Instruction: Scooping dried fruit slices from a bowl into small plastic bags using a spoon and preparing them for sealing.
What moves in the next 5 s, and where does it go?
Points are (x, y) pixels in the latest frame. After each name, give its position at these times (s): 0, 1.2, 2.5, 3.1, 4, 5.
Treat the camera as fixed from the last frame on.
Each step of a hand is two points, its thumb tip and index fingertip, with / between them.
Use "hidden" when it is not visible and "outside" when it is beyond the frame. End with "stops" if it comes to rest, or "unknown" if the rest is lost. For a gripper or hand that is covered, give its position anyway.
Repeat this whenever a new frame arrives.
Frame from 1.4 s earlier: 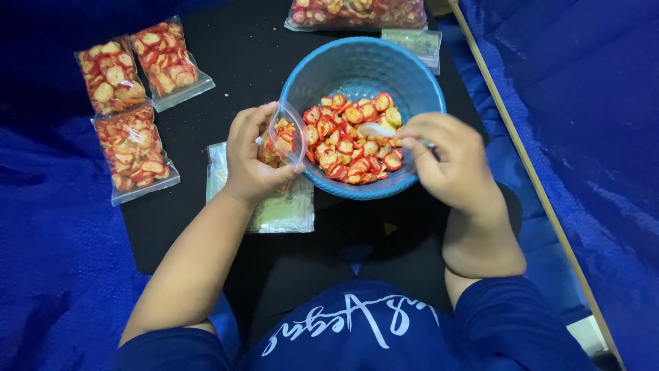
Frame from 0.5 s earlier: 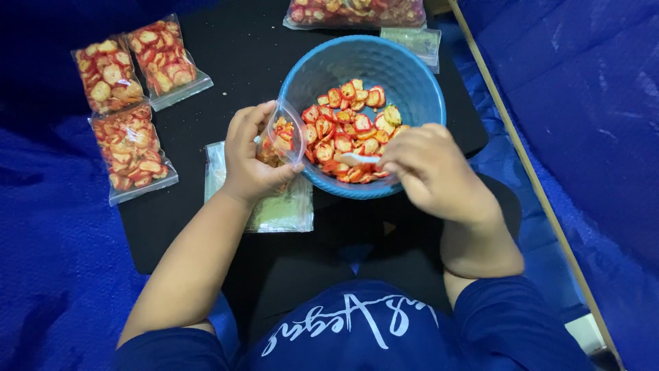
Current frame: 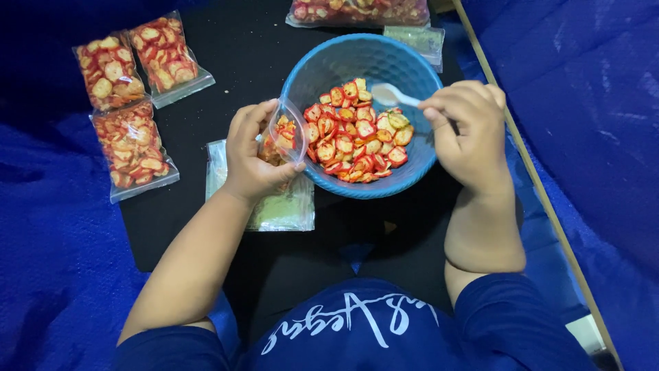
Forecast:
white plastic spoon: (407, 100) (386, 108) (393, 112) (391, 98) (390, 136) (385, 140)
right hand: (424, 104)/(417, 107) (420, 110)/(415, 104) (428, 119)/(421, 117) (414, 116)/(414, 111) (426, 147)/(405, 146) (413, 147)/(399, 148)

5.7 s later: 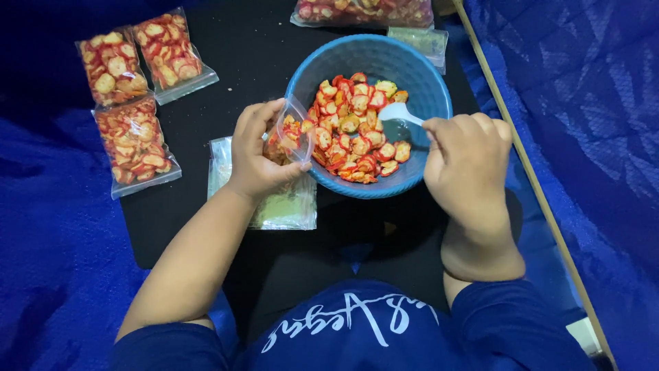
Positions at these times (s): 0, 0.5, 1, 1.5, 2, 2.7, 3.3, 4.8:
white plastic spoon: (410, 117) (379, 113) (408, 148) (434, 134) (380, 140) (386, 119) (397, 111) (399, 132)
right hand: (431, 128)/(424, 126) (403, 131)/(393, 122) (422, 155)/(422, 150) (440, 131)/(444, 138) (398, 143)/(394, 141) (399, 122)/(395, 122) (406, 122)/(402, 115) (416, 115)/(415, 127)

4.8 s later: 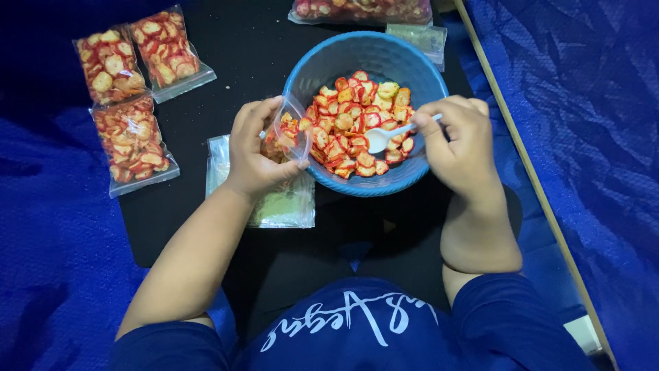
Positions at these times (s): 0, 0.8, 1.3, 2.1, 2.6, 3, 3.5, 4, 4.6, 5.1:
white plastic spoon: (399, 131) (393, 123) (392, 120) (400, 119) (398, 128) (397, 110) (358, 131) (393, 152) (396, 138) (398, 140)
red-edged dried fruit slice: hidden hidden hidden hidden (358, 145) (346, 116) (303, 127) (301, 133) stops
right hand: (416, 113)/(416, 125) (428, 100)/(423, 107) (428, 97)/(424, 100) (424, 112)/(425, 114) (422, 108)/(425, 116) (447, 96)/(442, 99) (385, 157)/(385, 143) (430, 162)/(425, 153) (414, 139)/(413, 141) (409, 147)/(411, 147)

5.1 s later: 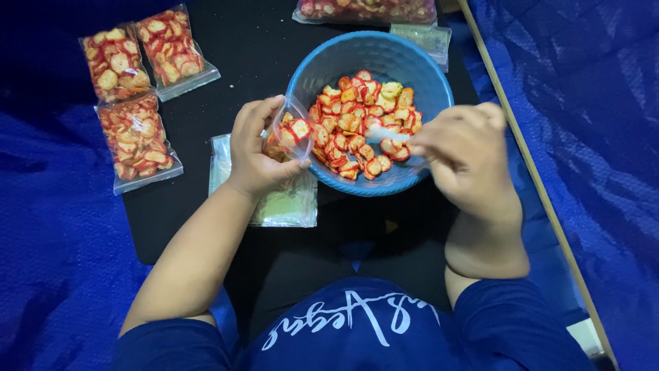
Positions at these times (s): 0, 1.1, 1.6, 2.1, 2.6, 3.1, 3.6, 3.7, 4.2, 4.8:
white plastic spoon: (397, 137) (362, 143) stops
small open zip bag of dried fruit slices: (286, 134) (293, 129) (361, 126) (356, 136) (357, 141) (330, 160) (343, 170) (334, 166) (330, 161) (329, 167)
stack of empty clear zip bags: (266, 184) (266, 184) (250, 167) (254, 151) (258, 140) (250, 142) stops
red-edged dried fruit slice: (299, 129) (299, 119) (362, 118) (354, 129) (354, 136) hidden hidden hidden hidden hidden
left hand: (314, 164)/(282, 98) (323, 149)/(266, 74) (310, 216)/(277, 143) (278, 180)/(284, 176) (286, 173)/(285, 151) (338, 213)/(313, 151) (339, 198)/(330, 166) (336, 203)/(322, 164) (337, 191)/(328, 161) (329, 190)/(327, 180)
right hand: (409, 145)/(411, 145) (309, 204)/(322, 142) (346, 176)/(367, 119) (342, 182)/(356, 136) (344, 188)/(357, 145) (341, 197)/(341, 141) (340, 204)/(328, 174) (341, 208)/(330, 183) (340, 201)/(338, 167) (345, 187)/(349, 140)

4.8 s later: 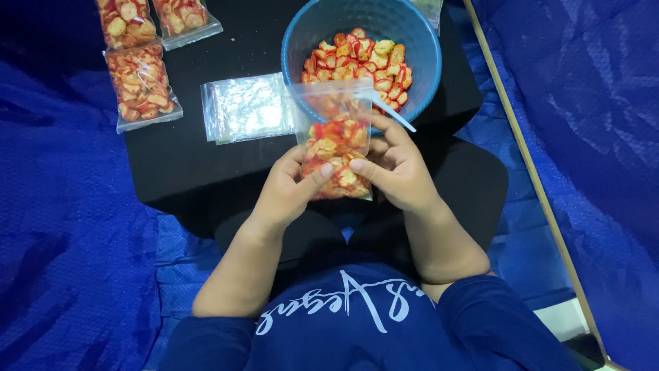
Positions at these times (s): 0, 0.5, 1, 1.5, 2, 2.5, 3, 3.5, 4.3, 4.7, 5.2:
white plastic spoon: (387, 109) (387, 109) (387, 109) (387, 109) (387, 109) (387, 109) (387, 109) (387, 109) (387, 109) (387, 109) (414, 82)
small open zip bag of dried fruit slices: (336, 142) (336, 151) (329, 146) (322, 145) (346, 174) (343, 146) (327, 157) (331, 150) (304, 119) (298, 99) (299, 87)
left hand: (335, 167)/(332, 157) (337, 183)/(326, 173) (333, 171)/(321, 160) (345, 195)/(328, 148) (343, 220)/(348, 177) (226, 153)/(298, 127) (293, 165)/(301, 138) (286, 158)/(299, 132) (282, 143)/(234, 94) (312, 136)/(263, 56) (317, 131)/(308, 50)
right hand: (351, 165)/(359, 115) (357, 165)/(363, 116) (351, 172)/(359, 113) (351, 173)/(357, 112) (367, 161)/(388, 99) (387, 156)/(393, 172) (365, 171)/(368, 185) (376, 149)/(376, 167) (337, 123)/(347, 138) (312, 92)/(324, 100) (399, 104)/(405, 88)

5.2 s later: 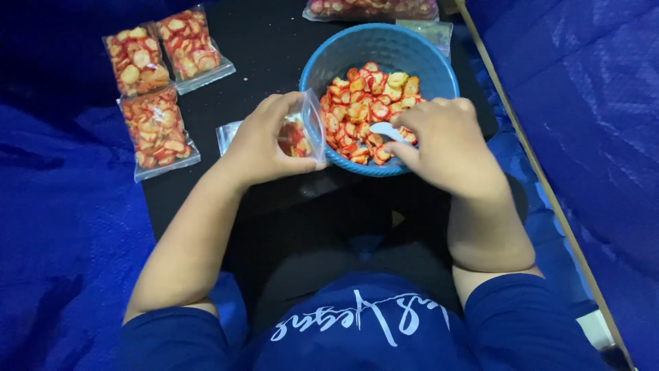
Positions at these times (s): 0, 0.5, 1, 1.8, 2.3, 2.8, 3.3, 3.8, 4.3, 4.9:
white plastic spoon: (399, 138) (405, 139) (398, 130) (399, 133) (393, 141) (394, 136) (388, 149) (377, 138) (385, 118) (407, 138)
red-edged dried fruit slice: hidden hidden hidden (358, 142) (351, 145) (342, 149) (337, 154) (320, 128) (296, 138) (297, 144)
right hand: (394, 145)/(398, 130) (419, 154)/(414, 145) (420, 142)/(418, 130) (407, 135)/(409, 138) (405, 143)/(405, 149) (411, 139)/(411, 137) (406, 157)/(398, 150) (400, 157)/(396, 147) (411, 157)/(406, 145) (423, 137)/(426, 146)

